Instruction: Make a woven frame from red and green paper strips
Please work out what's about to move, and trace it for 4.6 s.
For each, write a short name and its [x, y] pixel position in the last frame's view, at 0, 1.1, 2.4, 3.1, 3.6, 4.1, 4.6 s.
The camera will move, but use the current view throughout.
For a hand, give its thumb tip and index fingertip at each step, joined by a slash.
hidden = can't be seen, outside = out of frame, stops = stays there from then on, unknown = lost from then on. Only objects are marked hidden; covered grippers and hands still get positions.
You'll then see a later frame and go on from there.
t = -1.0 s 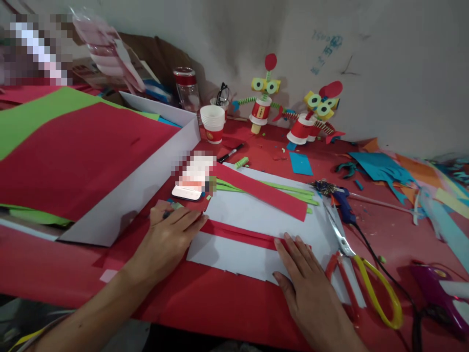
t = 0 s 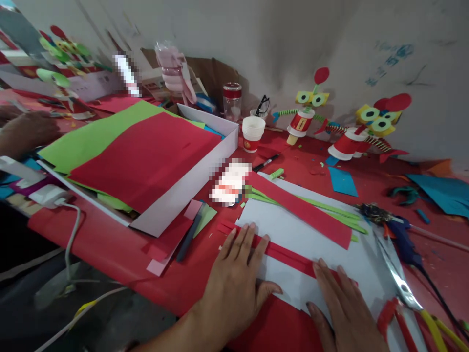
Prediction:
narrow folded red paper strip: [278, 253] [293, 265] [260, 260] [264, 251] [326, 223] [335, 227] [334, 232]
left hand: [276, 286]/[267, 236] [300, 308]/[302, 265] [300, 285]/[320, 286] [323, 265]/[319, 271] [337, 225]/[322, 234] [336, 230]/[319, 242] [342, 239]/[322, 247]
right hand: [310, 306]/[316, 266] [344, 303]/[336, 279] [356, 310]/[338, 293] [346, 275]/[345, 272] [358, 224]/[361, 218] [356, 223]/[344, 228] [352, 224]/[341, 226]

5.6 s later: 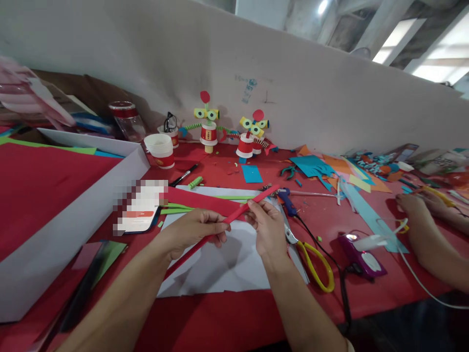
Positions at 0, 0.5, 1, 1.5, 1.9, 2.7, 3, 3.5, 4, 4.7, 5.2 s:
narrow folded red paper strip: [229, 219] [231, 225] [234, 219] [261, 198] [337, 264] [319, 297] [259, 251] [251, 206] [232, 214] [218, 223] [214, 248]
red and yellow handled scissors: [299, 247] [299, 247] [299, 247] [299, 247] [299, 247] [292, 261] [251, 222] [219, 172] [221, 175] stops
left hand: [232, 225]/[228, 233] [235, 237]/[239, 233] [211, 248]/[220, 237] [195, 230]/[195, 234] [269, 269]/[280, 262] [285, 276]/[291, 271] [244, 228]/[244, 228] [217, 172]/[214, 169] [225, 193]/[226, 196] [210, 222]/[216, 230] [219, 214]/[213, 205]
right hand: [248, 200]/[249, 204] [249, 199]/[250, 202] [255, 198]/[256, 201] [280, 192]/[283, 199] [340, 248]/[347, 246] [325, 285]/[320, 276] [270, 223]/[270, 220] [275, 191]/[275, 189] [247, 200]/[247, 199] [248, 207]/[253, 208] [254, 227]/[257, 226]

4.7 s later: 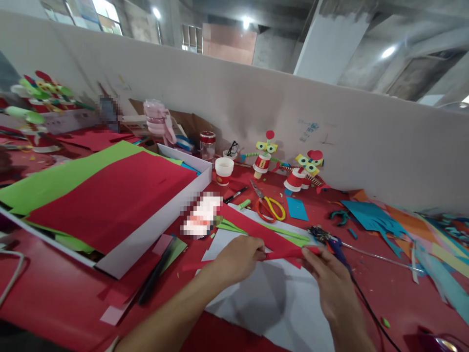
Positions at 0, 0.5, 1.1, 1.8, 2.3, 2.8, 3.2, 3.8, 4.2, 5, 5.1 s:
narrow folded red paper strip: [267, 256] [255, 281] [288, 280] [267, 270] [264, 267] [269, 277] stops
blue hot glue gun: [331, 243] [331, 243] [331, 243] [331, 243] [331, 243] [331, 243] [331, 243] [331, 246] [330, 265] [325, 314] [321, 312]
left hand: [259, 252]/[263, 263] [266, 246]/[259, 233] [286, 277]/[285, 284] [262, 270]/[257, 277] [231, 269]/[238, 274] [265, 280]/[272, 268] [265, 277]/[282, 278] [269, 278]/[278, 275] [271, 276]/[271, 281] [269, 274]/[272, 279] [269, 274]/[273, 278]
right hand: [303, 251]/[305, 252] [303, 274]/[303, 274] [301, 275]/[303, 270] [319, 274]/[324, 270] [333, 274]/[342, 272] [308, 270]/[307, 270] [315, 272]/[311, 267] [331, 259]/[332, 255] unknown

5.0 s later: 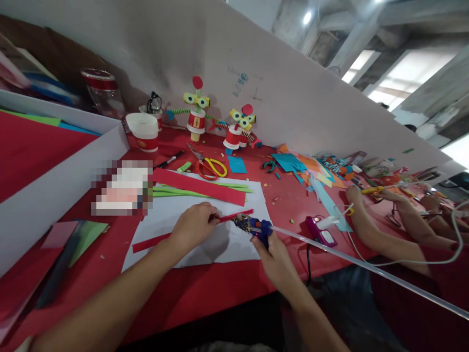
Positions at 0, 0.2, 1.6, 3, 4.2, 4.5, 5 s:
narrow folded red paper strip: [218, 220] [218, 220] [214, 221] [212, 195] [187, 174] [199, 175] [181, 170]
blue hot glue gun: [256, 227] [254, 227] [247, 224] [265, 187] stops
left hand: [215, 219]/[219, 221] [215, 219]/[220, 221] [208, 223]/[214, 223] [208, 193]/[212, 197] [184, 182]/[196, 180] [191, 182]/[203, 176] [188, 174]/[186, 179]
right hand: [255, 238]/[254, 231] [252, 236]/[251, 230] [247, 235]/[248, 233] [216, 193]/[220, 192] [261, 172]/[247, 181] [219, 197]/[210, 207] [197, 211]/[194, 223]

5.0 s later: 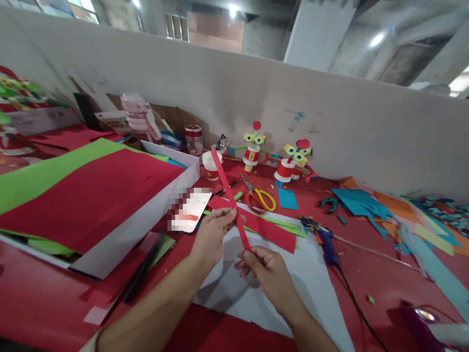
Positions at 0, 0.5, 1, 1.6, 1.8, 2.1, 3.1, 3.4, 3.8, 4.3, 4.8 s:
narrow folded red paper strip: [233, 204] [261, 232] [258, 237] [258, 237] [251, 234] [251, 235] [251, 251] [255, 253] [264, 259] [266, 257] [257, 256]
left hand: [239, 210]/[236, 214] [254, 236]/[256, 243] [248, 238]/[251, 243] [255, 236]/[257, 240] [250, 232]/[252, 236] [247, 234]/[251, 241] [250, 249]/[253, 254] [251, 251]/[252, 259] [250, 263]/[252, 266] [258, 262]/[259, 263] [253, 265]/[273, 254]
right hand: [241, 251]/[237, 263] [260, 243]/[259, 233] [280, 231]/[282, 234] [274, 236]/[275, 232] [299, 226]/[300, 225] [273, 239]/[273, 236] [268, 252]/[269, 259] [272, 252]/[265, 246] [298, 268]/[280, 258] [307, 261]/[291, 250] [309, 262]/[295, 250]

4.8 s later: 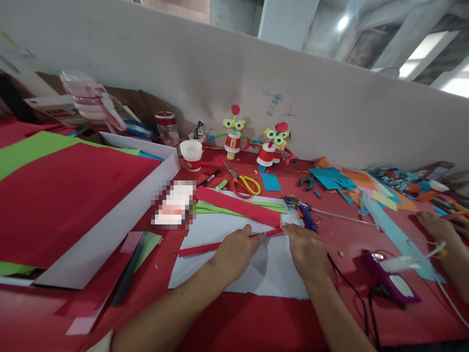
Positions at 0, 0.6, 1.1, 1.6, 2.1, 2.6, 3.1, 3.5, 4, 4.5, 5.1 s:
narrow folded red paper strip: [249, 238] [250, 239] [249, 239] [233, 241] [237, 240] [241, 239] [243, 239] [243, 239] [245, 239] [242, 232] [255, 213]
blue hot glue gun: [303, 210] [303, 210] [303, 209] [305, 203] [287, 258] [278, 252] [289, 247] [303, 244] [317, 241] [312, 199] [310, 208]
left hand: [246, 246]/[263, 234] [244, 245]/[262, 237] [248, 242]/[250, 236] [224, 249]/[227, 238] [230, 243]/[232, 239] [236, 240]/[239, 240] [237, 241]/[239, 241] [238, 242]/[240, 241] [238, 243]/[240, 241] [233, 232]/[234, 238] [247, 215]/[248, 220]
right hand: [295, 235]/[282, 226] [295, 241]/[289, 235] [302, 222]/[303, 221] [301, 223]/[302, 212] [285, 271]/[283, 258] [276, 262]/[274, 252] [287, 257]/[287, 247] [301, 256]/[301, 245] [315, 253]/[316, 244] [307, 205]/[305, 213] [247, 214]/[247, 213]

